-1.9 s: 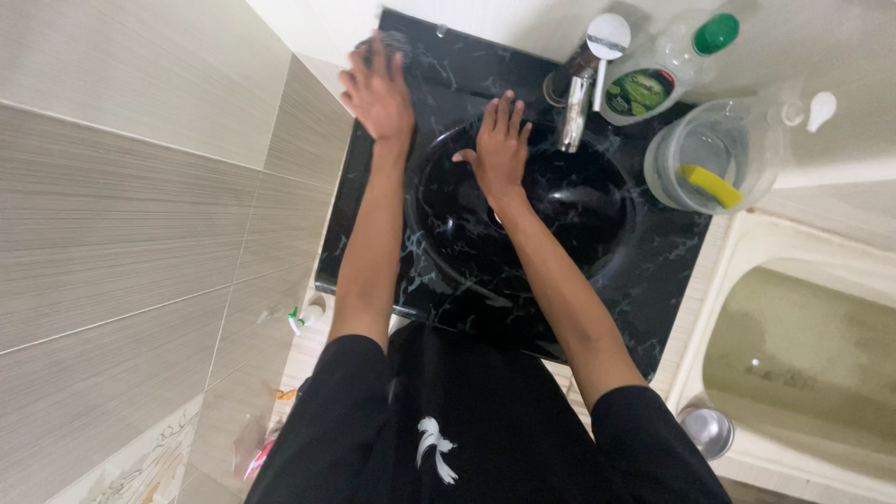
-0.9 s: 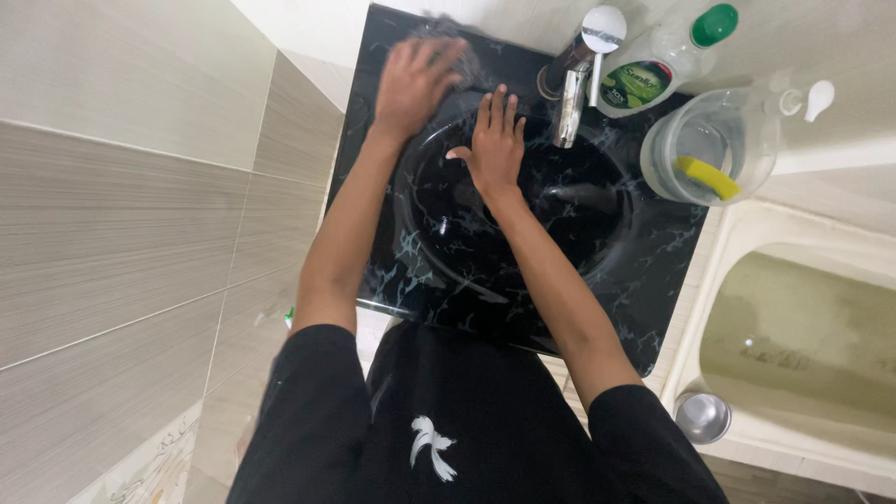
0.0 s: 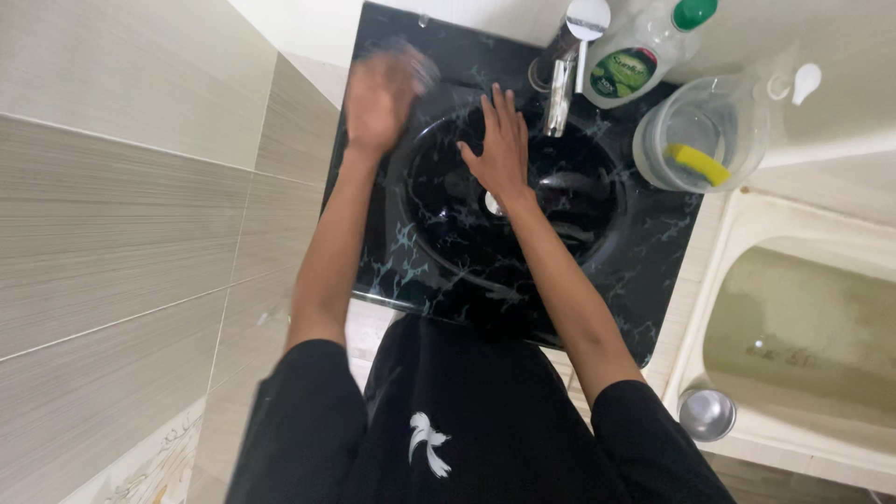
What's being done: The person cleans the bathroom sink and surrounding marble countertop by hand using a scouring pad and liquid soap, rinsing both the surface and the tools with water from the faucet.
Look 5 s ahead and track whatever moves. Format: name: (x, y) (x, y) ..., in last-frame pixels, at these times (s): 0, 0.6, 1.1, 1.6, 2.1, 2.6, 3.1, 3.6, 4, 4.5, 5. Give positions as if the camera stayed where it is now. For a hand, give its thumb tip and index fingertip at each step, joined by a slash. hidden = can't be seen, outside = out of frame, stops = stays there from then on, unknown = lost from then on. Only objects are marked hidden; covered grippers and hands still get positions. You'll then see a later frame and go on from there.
steel wool scouring pad: (409, 70) (460, 56) (496, 84) (492, 77) (491, 63) (500, 87) (473, 91) (422, 145) (429, 200) (436, 223) (450, 214)
left hand: (412, 92)/(410, 65) (464, 76)/(467, 49) (494, 91)/(499, 60) (495, 76)/(498, 45) (503, 71)/(500, 41) (495, 91)/(498, 68) (461, 94)/(462, 65) (423, 167)/(426, 144) (431, 199)/(439, 190) (431, 221)/(444, 210) (448, 210)/(461, 198)
right hand: (462, 150)/(488, 99) (475, 163)/(504, 107) (497, 147)/(525, 109) (502, 150)/(524, 127) (499, 155)/(514, 144) (498, 158)/(512, 149) (499, 163)/(511, 155) (488, 196)/(497, 184) (474, 265)/(479, 252) stops

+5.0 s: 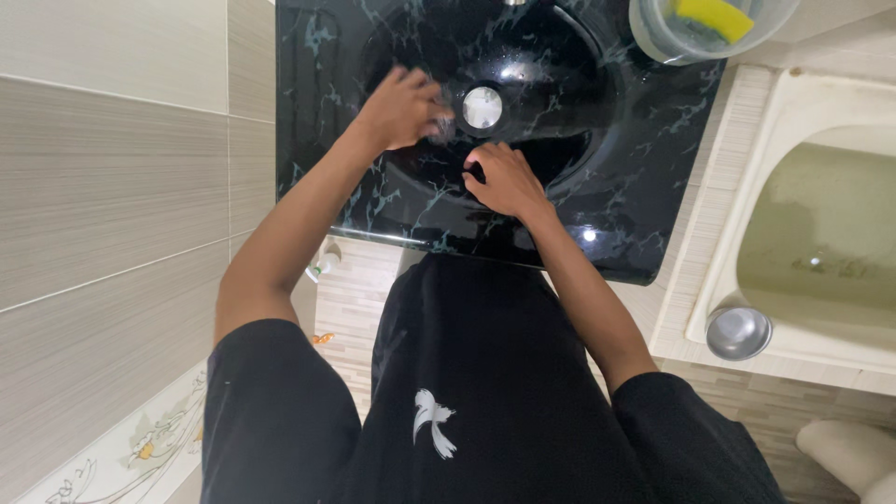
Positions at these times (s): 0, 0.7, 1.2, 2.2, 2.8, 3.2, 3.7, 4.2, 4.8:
steel wool scouring pad: (435, 123) (426, 77) (438, 158) (508, 180) (529, 176) (532, 169) (581, 147) (585, 105) (586, 72)
left hand: (432, 119)/(446, 102) (409, 103)/(425, 84) (424, 155)/(427, 131) (510, 190)/(510, 174) (528, 181)/(534, 162) (529, 171)/(528, 156) (583, 155)/(587, 126) (578, 124)/(582, 92) (446, 116)/(436, 86)
right hand: (469, 179)/(472, 168) (470, 182)/(474, 172) (474, 181)/(477, 170) (550, 166)/(540, 148) (570, 168)/(557, 144) (599, 163)/(595, 147) (610, 159)/(604, 140) (585, 142)/(595, 121) (576, 103)/(571, 77)

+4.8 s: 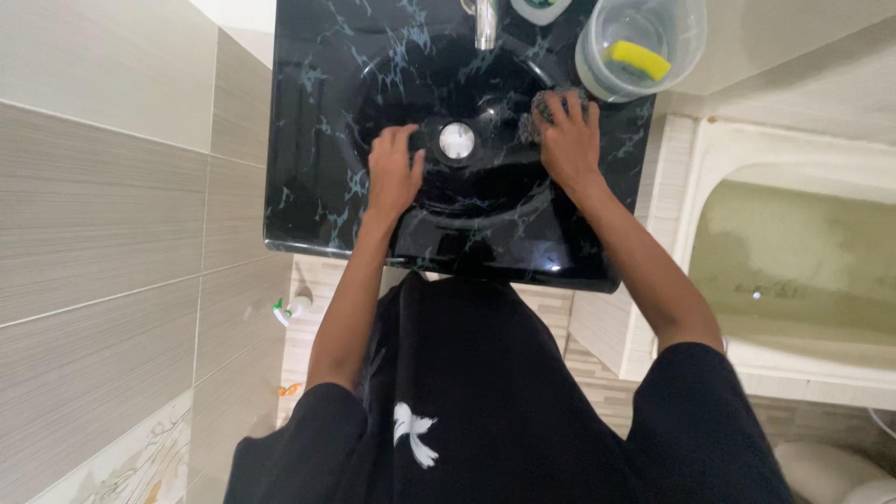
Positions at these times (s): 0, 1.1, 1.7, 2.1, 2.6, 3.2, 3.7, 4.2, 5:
steel wool scouring pad: (546, 116) (495, 96) (475, 74) (449, 57) (409, 64) (357, 66) (310, 96) (296, 28) outside
left hand: (424, 155)/(414, 129) (388, 132)/(381, 119) (365, 127)/(356, 114) (361, 127)/(352, 113) (355, 123)/(347, 110) (323, 117)/(306, 100) (369, 118)/(344, 75) (317, 28)/outside outside
right hand: (540, 143)/(534, 121) (498, 110)/(481, 97) (476, 93)/(460, 72) (452, 75)/(439, 63) (414, 75)/(397, 70) (367, 96)/(351, 75) (354, 112)/(345, 88) (394, 89)/(399, 54) (454, 15)/outside

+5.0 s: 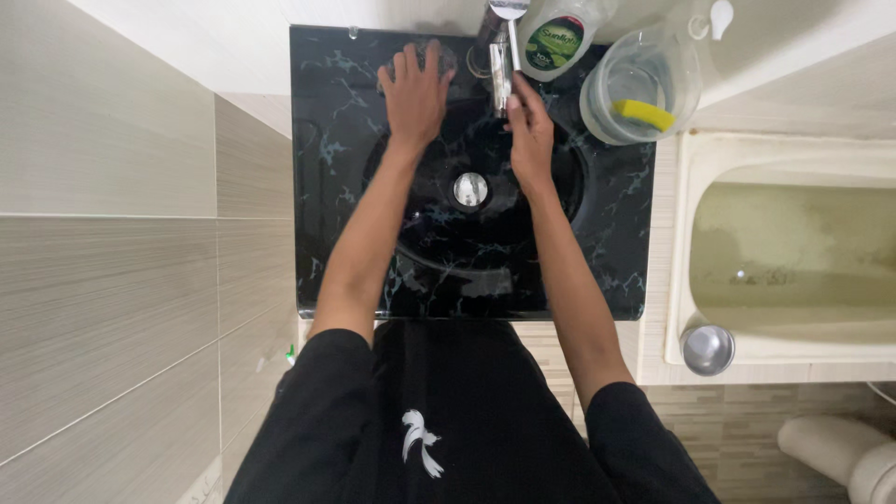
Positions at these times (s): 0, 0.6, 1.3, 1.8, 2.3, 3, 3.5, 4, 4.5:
steel wool scouring pad: (433, 62) (494, 72) (492, 73) outside outside (462, 2) outside (465, 3) (476, 46)
left hand: (453, 74)/(434, 44) (500, 74)/(484, 65) (499, 75)/(484, 64) (492, 12)/outside outside (460, 16)/outside outside (463, 9)/outside (483, 48)/(467, 39)
right hand: (517, 105)/(520, 81) (514, 99)/(514, 74) (523, 110)/(510, 73) (521, 61)/(521, 35) (499, 63)/(492, 53) (497, 80)/(492, 45) (499, 84)/(497, 39) (501, 83)/(499, 38) (502, 75)/(502, 57)

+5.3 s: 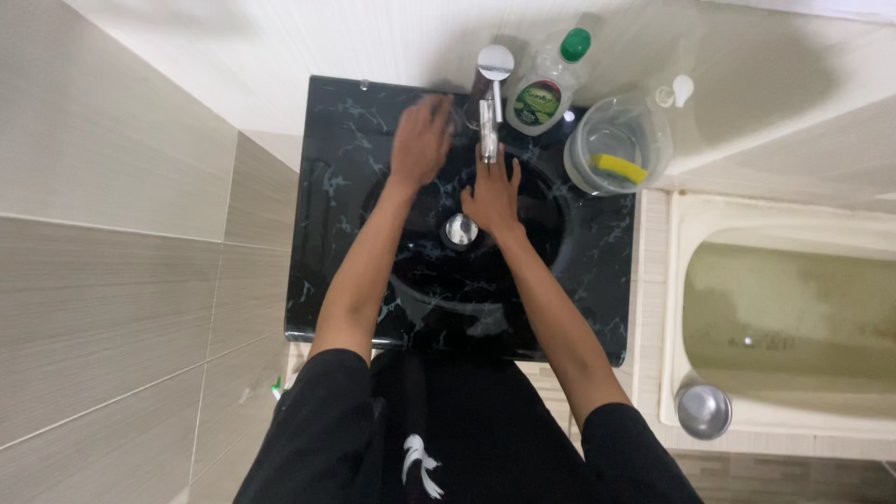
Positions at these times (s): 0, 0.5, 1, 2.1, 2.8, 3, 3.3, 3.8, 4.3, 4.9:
steel wool scouring pad: (442, 113) (449, 100) (448, 117) (414, 104) (421, 125) (388, 104) (333, 104) (330, 99) (373, 102) (318, 99)
left hand: (445, 120)/(441, 87) (455, 113)/(451, 94) (443, 137)/(449, 107) (434, 129)/(421, 94) (433, 147)/(429, 116) (416, 126)/(404, 98) (355, 114)/(342, 88) (341, 111)/(337, 88) (371, 129)/(380, 102) (342, 112)/(339, 82)
right hand: (470, 187)/(485, 142) (462, 192)/(485, 144) (460, 196)/(482, 144) (459, 191)/(473, 144) (453, 195)/(470, 148) (454, 195)/(465, 147) (451, 193)/(459, 149) (446, 196)/(452, 147) stops

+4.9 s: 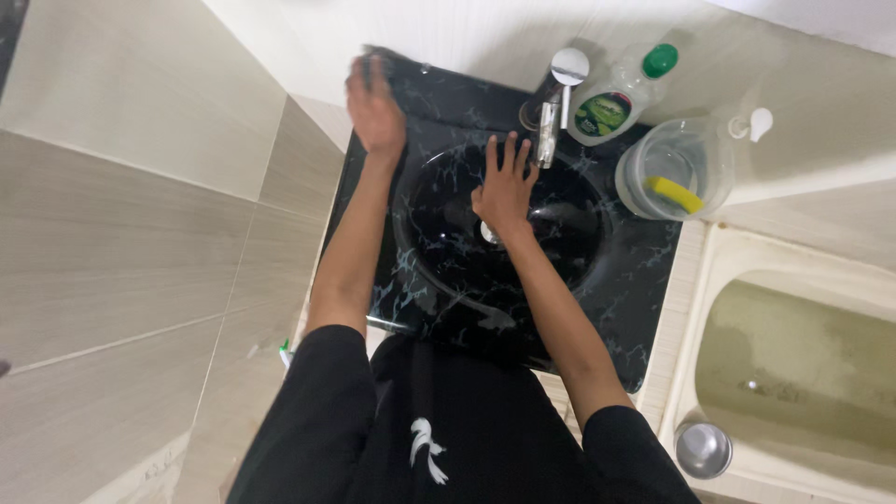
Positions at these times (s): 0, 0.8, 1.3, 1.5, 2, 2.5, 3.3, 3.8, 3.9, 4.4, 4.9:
steel wool scouring pad: (371, 69) (430, 122) (462, 129) (388, 80) (445, 72) (464, 92) (365, 89) (391, 92) (368, 84) (465, 83) (455, 116)
left hand: (393, 86)/(395, 54) (426, 139)/(441, 115) (458, 153)/(475, 127) (411, 95)/(406, 63) (465, 96)/(468, 63) (476, 118)/(486, 89) (378, 102)/(374, 76) (398, 106)/(402, 80) (386, 91)/(380, 67) (476, 104)/(481, 73) (460, 139)/(471, 114)
right hand: (481, 190)/(495, 138) (478, 186)/(492, 134) (485, 182)/(496, 137) (493, 184)/(506, 138) (512, 185)/(535, 153) (512, 189)/(537, 144) (468, 187)/(477, 136) (473, 184)/(484, 135) (481, 182)/(496, 136) (506, 183)/(536, 137) (497, 181)/(531, 133)

